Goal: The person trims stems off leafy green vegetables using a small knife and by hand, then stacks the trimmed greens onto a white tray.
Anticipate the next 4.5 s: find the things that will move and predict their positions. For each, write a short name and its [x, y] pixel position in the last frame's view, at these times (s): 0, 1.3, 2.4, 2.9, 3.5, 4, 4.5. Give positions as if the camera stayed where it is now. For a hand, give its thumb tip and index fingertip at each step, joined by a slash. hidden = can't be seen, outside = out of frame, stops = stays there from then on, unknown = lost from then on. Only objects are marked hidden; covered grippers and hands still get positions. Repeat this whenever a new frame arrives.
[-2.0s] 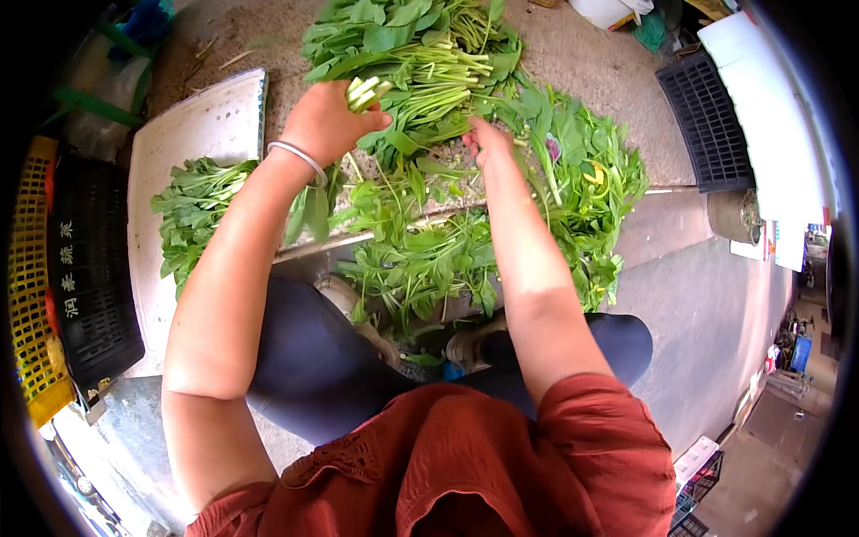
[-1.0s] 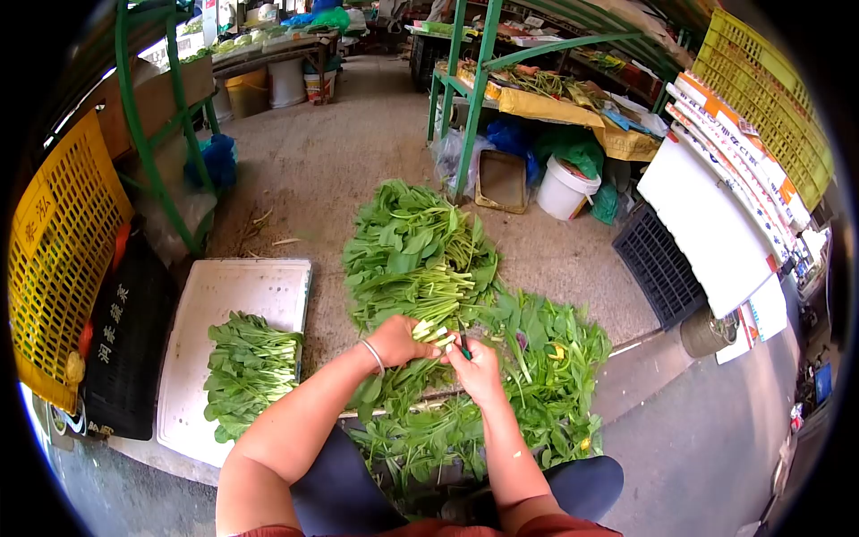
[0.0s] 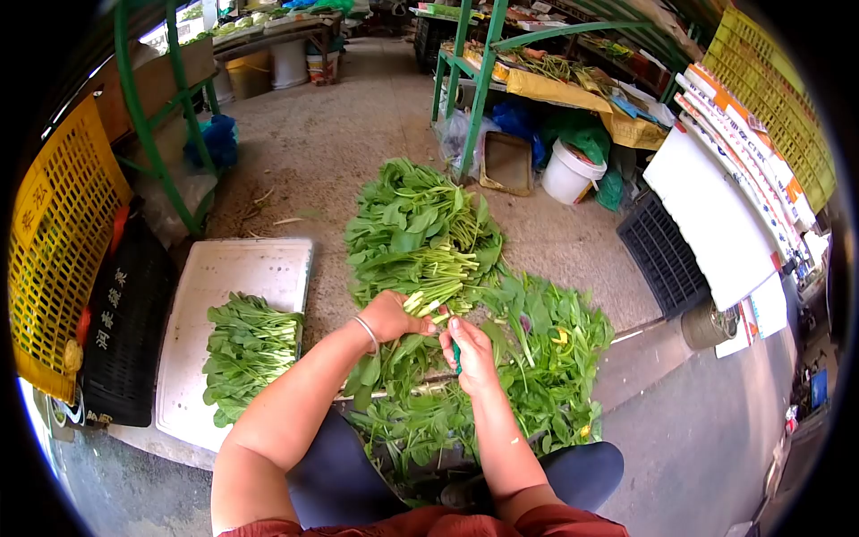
small knife with green handle: [454, 346] [462, 322] [479, 314] [475, 322] [449, 373] [451, 344] [453, 316]
large bunch of leafy greens: [399, 333] [388, 335] [371, 322] [411, 329] [391, 354] [365, 319] [390, 334]
left hand: [436, 331]/[430, 321] [429, 329]/[417, 318] [406, 319]/[391, 311] [443, 329]/[439, 312] [424, 358]/[419, 346] [399, 304]/[391, 299] [418, 337]/[410, 316]
right hand: [457, 318]/[446, 332] [442, 318]/[439, 317] [464, 305]/[469, 308] [471, 312]/[461, 307] [446, 354]/[430, 354] [454, 297]/[458, 305] [437, 312]/[441, 315]

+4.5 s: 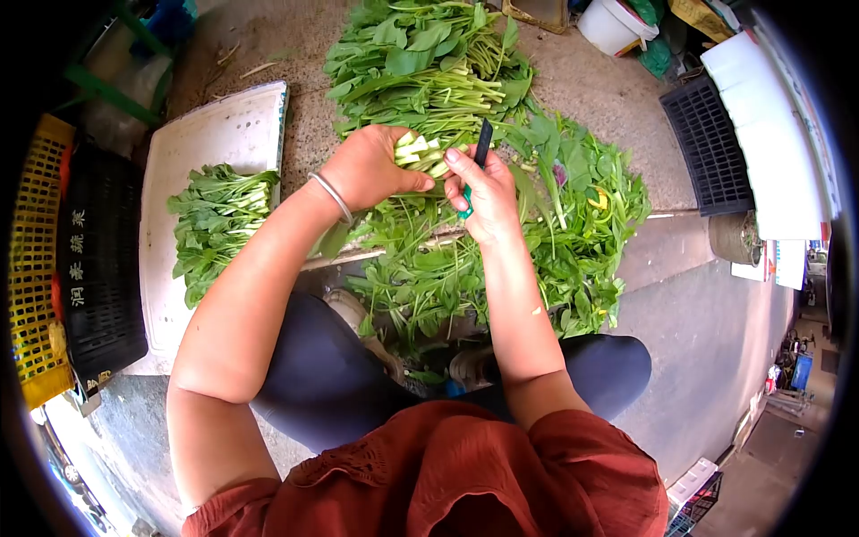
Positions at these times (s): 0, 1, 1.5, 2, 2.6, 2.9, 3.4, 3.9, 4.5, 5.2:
small knife with green handle: [478, 158] [471, 189] [482, 194] [469, 187] [437, 216] [495, 144] [474, 151] [477, 160] [503, 154] [541, 177]
large bunch of leafy greens: [385, 185] [369, 198] [364, 204] [379, 209] [317, 177] [324, 174] [330, 169] [346, 168] [372, 174] [432, 196]
left hand: [426, 188]/[414, 158] [424, 189]/[416, 181] [418, 188]/[405, 173] [438, 183]/[427, 171] [355, 142]/[345, 140] [373, 139]/[361, 128] [369, 142]/[357, 133] [390, 145]/[373, 136] [415, 164]/[401, 141] [477, 190]/[477, 157]
right hand: [454, 151]/[460, 157] [449, 183]/[446, 189] [464, 186]/[456, 189] [479, 163]/[451, 163] [434, 228]/[435, 210] [479, 130]/[478, 136] [468, 122]/[473, 127] [471, 126]/[473, 133] [464, 162]/[469, 151] [550, 150]/[518, 139]

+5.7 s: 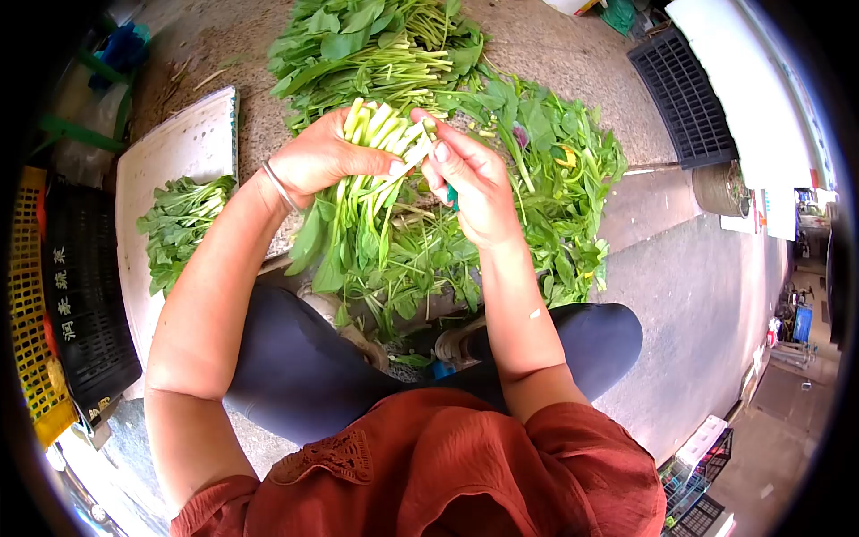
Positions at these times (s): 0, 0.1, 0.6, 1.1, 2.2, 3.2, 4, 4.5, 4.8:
small knife with green handle: [444, 175] [447, 178] [464, 163] [499, 163] [473, 149] [380, 145] [445, 198] [420, 170] [405, 184]
large bunch of leafy greens: [362, 181] [362, 182] [356, 182] [346, 185] [294, 175] [239, 158] [281, 184] [313, 197] [309, 200]
left hand: [400, 167]/[408, 138] [400, 173]/[410, 142] [395, 166]/[398, 121] [385, 168]/[391, 129] [343, 138]/[334, 122] [256, 107]/[243, 107] [325, 154]/[312, 130] [363, 178]/[358, 152] [358, 178]/[356, 153]
right hand: [438, 142]/[417, 119] [438, 145]/[416, 123] [450, 158]/[445, 132] [465, 152]/[472, 146] [446, 162]/[446, 154] [367, 154]/[368, 138] [417, 204]/[419, 202] [431, 145]/[396, 153] [399, 158]/[384, 137]

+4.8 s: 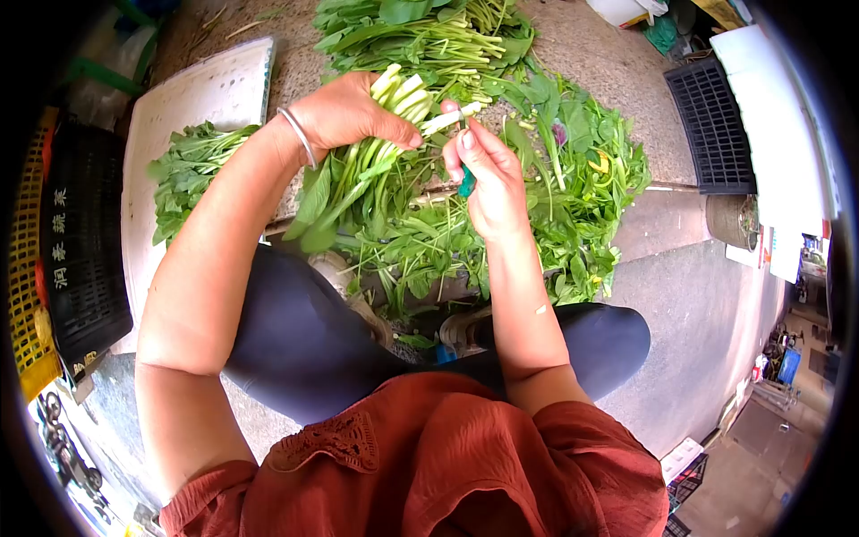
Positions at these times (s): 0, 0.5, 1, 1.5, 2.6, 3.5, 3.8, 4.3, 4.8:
small knife with green handle: [466, 158] [446, 172] [449, 150] [448, 157] hidden [482, 110] [479, 109] [488, 79] [568, 72]
large bunch of leafy greens: [360, 157] [370, 159] [363, 151] [366, 154] [309, 120] [311, 120] [313, 121] [311, 119] [327, 120]
left hand: [419, 144]/[418, 118] [424, 141]/[425, 120] [420, 142]/[409, 113] [420, 141]/[418, 110] [358, 96]/[350, 82] [355, 82]/[344, 71] [360, 82]/[350, 70] [352, 82]/[340, 70] [370, 85]/[356, 69]
right hand: [468, 131]/[449, 108] [445, 145]/[431, 118] [456, 127]/[435, 112] [445, 133]/[430, 119] [461, 24]/[465, 35] [457, 104]/[461, 98] [455, 94]/[468, 95] [459, 64]/[469, 70] [523, 52]/[535, 44]

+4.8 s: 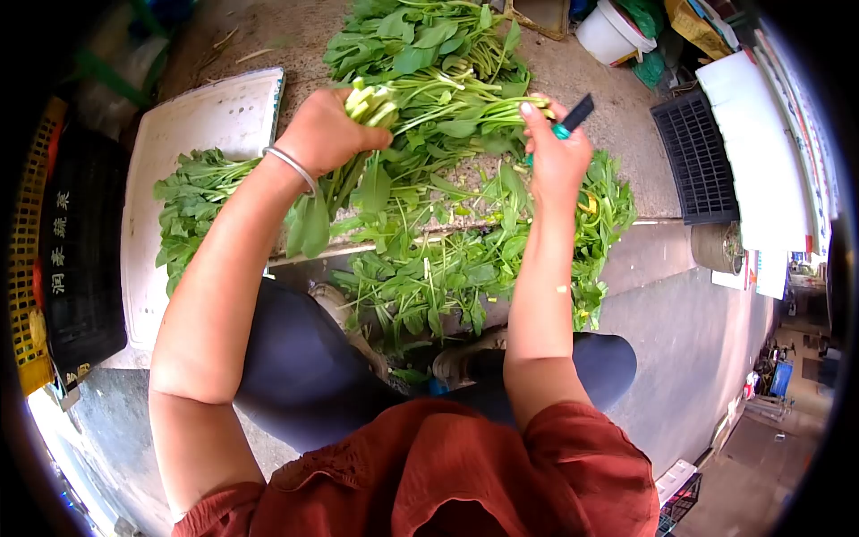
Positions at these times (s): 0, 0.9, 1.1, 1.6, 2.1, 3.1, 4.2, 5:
small knife with green handle: [564, 126] [532, 176] [507, 202] [494, 174] [490, 173] [499, 174] [517, 195] [551, 117]
large bunch of leafy greens: [342, 164] [403, 193] [404, 198] [395, 206] [386, 211] [400, 206] [414, 179] [496, 192]
left hand: [385, 133]/[371, 116] [464, 200]/[475, 160] [461, 211]/[465, 182] [448, 220]/[454, 192] [440, 224]/[446, 196] [461, 204]/[463, 170] [452, 136]/[452, 131] [473, 219]/[493, 185]
right hand: [525, 107]/[535, 98] [562, 150]/[508, 134] [510, 167]/[495, 131] [497, 163]/[485, 140] [496, 172]/[484, 147] [474, 161]/[463, 167] [468, 194]/[478, 173] [527, 109]/[515, 96]

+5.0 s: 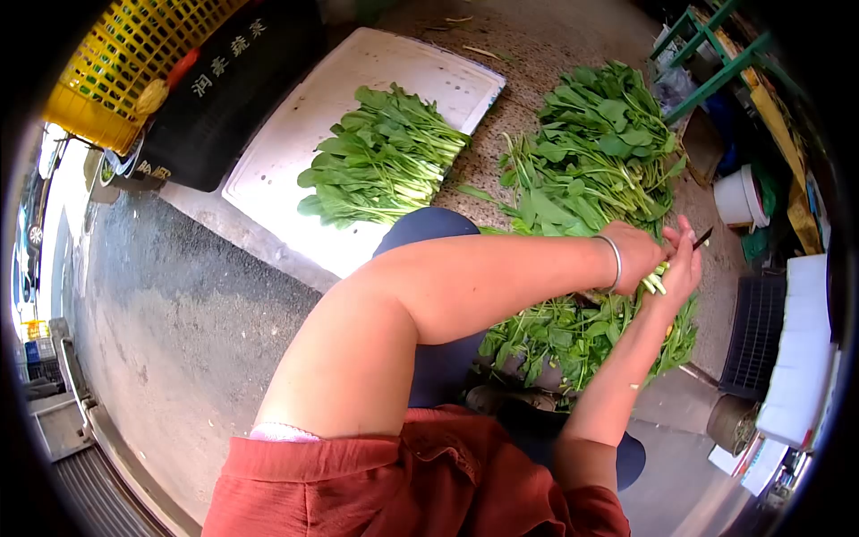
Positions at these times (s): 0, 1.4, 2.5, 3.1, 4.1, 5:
small knife with green handle: [698, 243] [597, 279] [607, 239] [644, 261] [645, 192] [622, 261]
large bunch of leafy greens: [631, 275] [404, 160] stops
small bunch of leafy stalks: hidden hidden [596, 204] [605, 233] [565, 185] [591, 213]
left hand: [627, 281]/[645, 267] [376, 242]/[361, 245] [606, 94]/[591, 107] [611, 248]/[611, 230] [590, 186]/[581, 178] [620, 233]/[610, 222]
right hand: [689, 231]/[683, 218] [581, 273]/[579, 267] [625, 210]/[618, 214] [637, 243]/[632, 243] [634, 180]/[632, 182] [635, 244]/[623, 227]

